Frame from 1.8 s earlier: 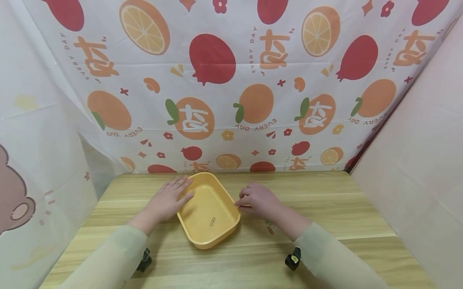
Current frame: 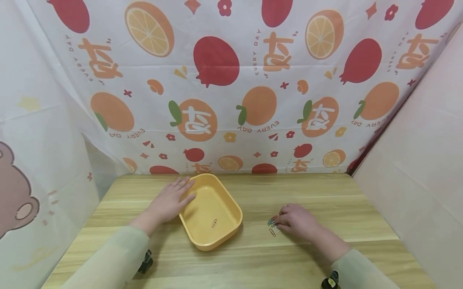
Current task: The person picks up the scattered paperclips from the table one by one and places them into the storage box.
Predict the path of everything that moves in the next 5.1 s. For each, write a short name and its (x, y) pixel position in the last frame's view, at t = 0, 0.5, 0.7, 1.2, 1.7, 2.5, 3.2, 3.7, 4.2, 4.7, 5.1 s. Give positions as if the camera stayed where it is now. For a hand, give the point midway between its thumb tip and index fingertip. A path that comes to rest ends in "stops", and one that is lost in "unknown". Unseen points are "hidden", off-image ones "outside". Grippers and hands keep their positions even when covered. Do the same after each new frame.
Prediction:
red paperclip: hidden hidden hidden (276, 224) (276, 222) (274, 220) (268, 215) (262, 211) (249, 208) (237, 209) (229, 213)
right hand: (264, 228) (265, 227) (265, 228) (265, 227) (266, 225) (264, 221) (257, 218) (251, 213) (238, 211) (226, 210) (218, 214)

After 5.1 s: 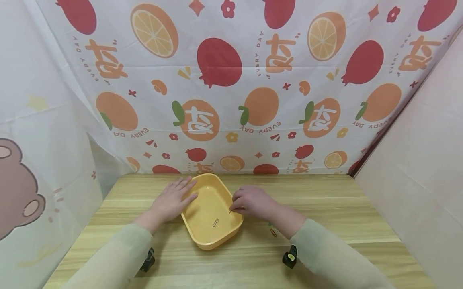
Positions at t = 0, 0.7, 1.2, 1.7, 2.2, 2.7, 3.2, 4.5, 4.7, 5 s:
red paperclip: (230, 212) (219, 217) (213, 221) stops
right hand: (220, 213) (207, 218) (202, 221) (201, 224) (200, 225) (200, 222) (202, 217) (236, 214) (243, 216) (250, 219)

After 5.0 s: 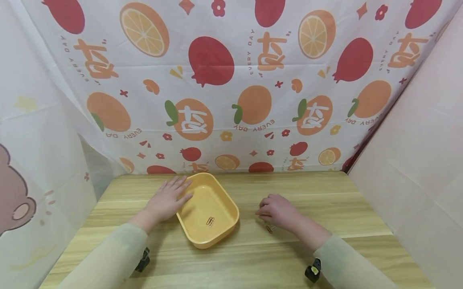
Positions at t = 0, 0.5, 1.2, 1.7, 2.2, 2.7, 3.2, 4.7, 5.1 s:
colored paperclip: hidden hidden hidden hidden hidden (273, 221) (274, 219) (257, 205) (247, 202)
right hand: (246, 218) (258, 222) (261, 224) (261, 224) (261, 224) (262, 224) (263, 222) (246, 208) (235, 205)

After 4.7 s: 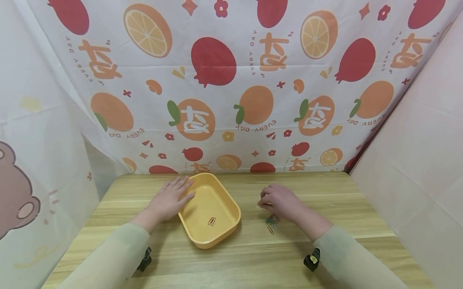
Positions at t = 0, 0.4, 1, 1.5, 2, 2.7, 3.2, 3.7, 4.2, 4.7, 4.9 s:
colored paperclip: (259, 205) (249, 202) (231, 205) (216, 212) (209, 218) (210, 221) stops
right hand: (248, 208) (237, 205) (220, 208) (204, 214) (198, 220) (198, 224) (199, 222) (199, 220) (205, 215) (220, 209) (227, 208)

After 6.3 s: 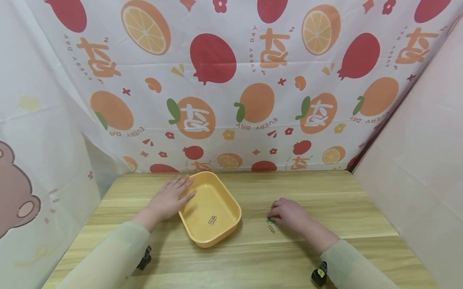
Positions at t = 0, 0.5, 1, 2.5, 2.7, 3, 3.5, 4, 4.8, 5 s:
dark paperclip: (270, 218) (270, 219) (269, 218) (262, 204) (260, 200) (256, 196) (242, 196) (216, 205) (207, 216) (207, 218)
right hand: (257, 220) (257, 221) (258, 221) (252, 208) (249, 204) (245, 199) (230, 199) (205, 209) (195, 220) (196, 222)

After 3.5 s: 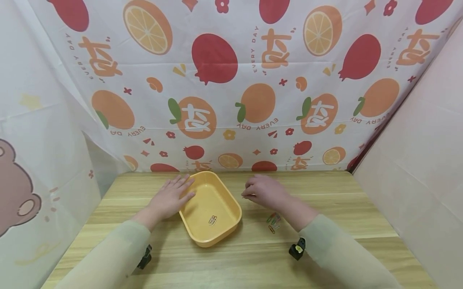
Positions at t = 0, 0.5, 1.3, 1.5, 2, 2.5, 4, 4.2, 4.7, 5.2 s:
dark paperclip: (242, 196) (216, 205) (207, 215) stops
right hand: (231, 199) (205, 209) (196, 219) (196, 222) (197, 223) (198, 221) (233, 207) (245, 210) (266, 214) (266, 219)

